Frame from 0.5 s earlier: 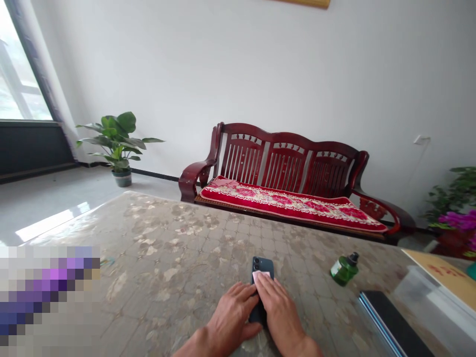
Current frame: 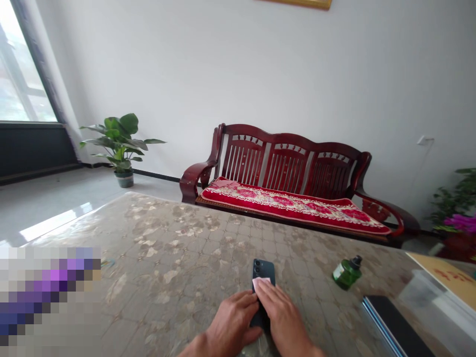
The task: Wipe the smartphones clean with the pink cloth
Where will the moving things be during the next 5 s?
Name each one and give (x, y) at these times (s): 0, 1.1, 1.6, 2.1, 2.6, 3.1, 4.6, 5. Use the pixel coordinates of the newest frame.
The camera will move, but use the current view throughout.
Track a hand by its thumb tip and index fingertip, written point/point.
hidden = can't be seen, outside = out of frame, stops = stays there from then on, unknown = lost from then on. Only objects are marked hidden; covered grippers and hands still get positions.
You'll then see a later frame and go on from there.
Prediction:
dark teal smartphone: (262, 293) (258, 282) (259, 282) (257, 284) (258, 282) (255, 282) (257, 277) (253, 284)
pink cloth: (261, 285) (260, 271) (259, 279) (260, 278) (261, 275) (267, 274) (254, 278) (254, 256)
left hand: (262, 331)/(266, 312) (257, 314)/(260, 295) (246, 305)/(254, 305) (248, 280)/(272, 273) (241, 283)/(255, 263) (245, 320)/(251, 286) (247, 317)/(248, 314) (248, 312)/(247, 313)
right hand: (270, 302)/(251, 282) (260, 281)/(250, 270) (263, 292)/(251, 277) (263, 291)/(251, 276) (271, 286)/(258, 273) (276, 284)/(268, 265) (258, 292)/(243, 276) (258, 269)/(243, 254)

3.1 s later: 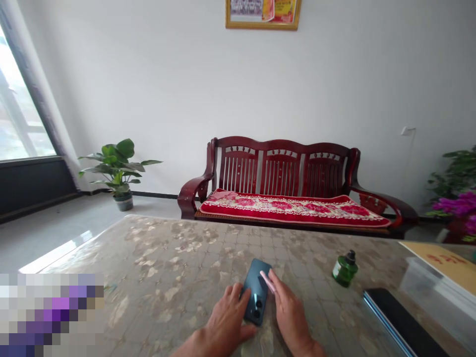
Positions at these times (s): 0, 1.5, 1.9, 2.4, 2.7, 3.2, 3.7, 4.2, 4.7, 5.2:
dark teal smartphone: (256, 291) (258, 285) (255, 293) (257, 292) (257, 291) (258, 290) (258, 290) (258, 287) (258, 285) (256, 281)
pink cloth: (267, 281) (255, 287) (253, 264) (257, 262) (253, 270) (263, 261) (256, 269) (253, 279) (257, 286) (249, 279)
left hand: (249, 331)/(252, 295) (251, 327)/(252, 324) (251, 322)/(250, 324) (252, 323)/(250, 325) (252, 322)/(250, 324) (253, 320)/(251, 325) (250, 322)/(252, 321) (251, 316)/(251, 320) (247, 315)/(250, 313) (238, 306)/(244, 294)
right hand: (276, 290)/(267, 272) (259, 300)/(244, 286) (258, 276)/(242, 263) (261, 270)/(250, 261) (257, 275)/(245, 267) (270, 268)/(258, 258) (256, 282)/(247, 272) (257, 289)/(245, 279) (263, 298)/(248, 283) (251, 287)/(241, 275)

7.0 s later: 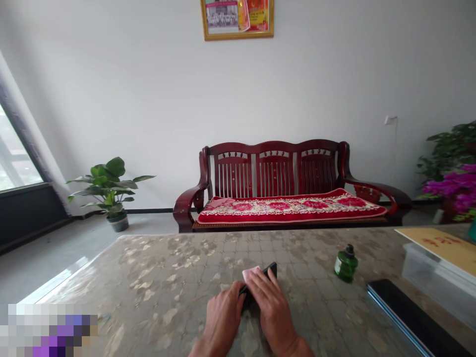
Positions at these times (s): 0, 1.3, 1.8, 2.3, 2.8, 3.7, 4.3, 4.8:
dark teal smartphone: (253, 291) (259, 283) (239, 289) (244, 282) (259, 277) (249, 291) (252, 292) (258, 300)
pink cloth: (251, 275) (273, 268) (263, 271) (265, 277) (265, 274) (266, 268) (271, 269) (271, 269)
left hand: (241, 295)/(245, 289) (254, 283)/(259, 282) (258, 273)/(257, 276) (253, 266)/(256, 266) (252, 261)/(252, 261) (239, 294)/(239, 295) (238, 303)/(240, 301) (252, 328)/(259, 317)
right hand: (259, 292)/(248, 274) (277, 272)/(273, 262) (271, 282)/(262, 268) (266, 276)/(262, 265) (270, 272)/(266, 263) (273, 278)/(261, 265) (279, 273)/(273, 264) (278, 272)/(271, 264)

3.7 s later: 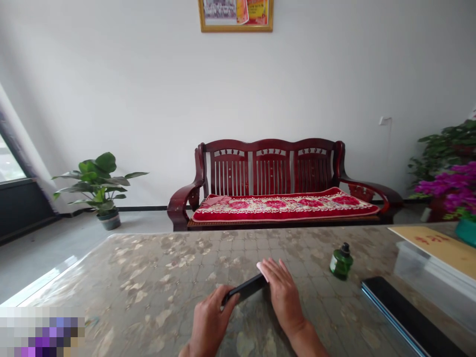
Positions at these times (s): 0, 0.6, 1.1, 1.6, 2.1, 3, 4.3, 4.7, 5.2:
dark teal smartphone: (245, 291) (248, 291) (254, 299) (254, 300) (259, 302) (261, 302) (259, 298) stops
pink cloth: (263, 268) (268, 268) (267, 268) (263, 274) (258, 275) (256, 273) (255, 267) (260, 287) (257, 288)
left hand: (235, 294)/(235, 295) (234, 303)/(236, 301) (248, 328)/(255, 317) (257, 328)/(260, 309) (266, 339)/(269, 324) (259, 334)/(266, 329) (260, 329)/(264, 321) (262, 333)/(265, 321) (261, 333)/(264, 327)
right hand: (270, 277)/(258, 264) (275, 272)/(270, 263) (275, 271)/(268, 263) (270, 281)/(259, 272) (266, 283)/(253, 273) (268, 285)/(249, 272) (262, 275)/(246, 262) (270, 298)/(251, 284) (267, 301)/(249, 286)

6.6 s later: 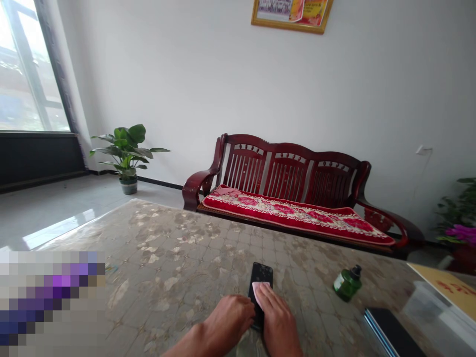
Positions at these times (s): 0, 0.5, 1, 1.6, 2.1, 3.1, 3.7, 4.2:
dark teal smartphone: (259, 295) (253, 299) (252, 297) (251, 292) (250, 292) (250, 291) (249, 289) (240, 292)
pink cloth: (260, 291) (255, 294) (256, 292) (253, 290) (253, 281) (258, 287) (269, 284) (271, 289)
left hand: (250, 320)/(250, 328) (247, 289)/(268, 282) (234, 299)/(250, 277) (240, 311)/(238, 286) (237, 321)/(239, 290) (237, 322)/(237, 292) (236, 326)/(235, 289) (236, 288)/(221, 301)
right hand: (267, 310)/(253, 287) (260, 304)/(247, 289) (265, 303)/(252, 288) (260, 307)/(246, 288) (258, 294)/(244, 277) (266, 301)/(250, 282) (281, 302)/(267, 278) (278, 307)/(266, 281)

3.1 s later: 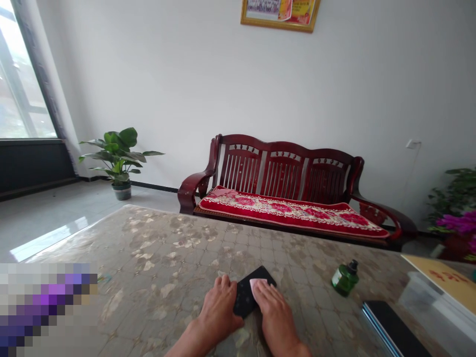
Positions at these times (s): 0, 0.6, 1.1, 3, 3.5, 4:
dark teal smartphone: (249, 292) (248, 289) (238, 293) (401, 341) (403, 341) (355, 346)
pink cloth: (257, 287) (268, 283) (266, 286) stops
stack of dark smartphones with blue edges: (393, 330) (393, 330) (393, 330) (393, 330) outside outside
left hand: (237, 324)/(236, 293) (236, 328)/(234, 291) (235, 290)/(220, 304) unknown
right hand: (266, 301)/(249, 283) (280, 300)/(266, 277) (277, 306)/(265, 281) (403, 328)/(398, 311) (394, 323)/(388, 323) (354, 338)/(345, 327)

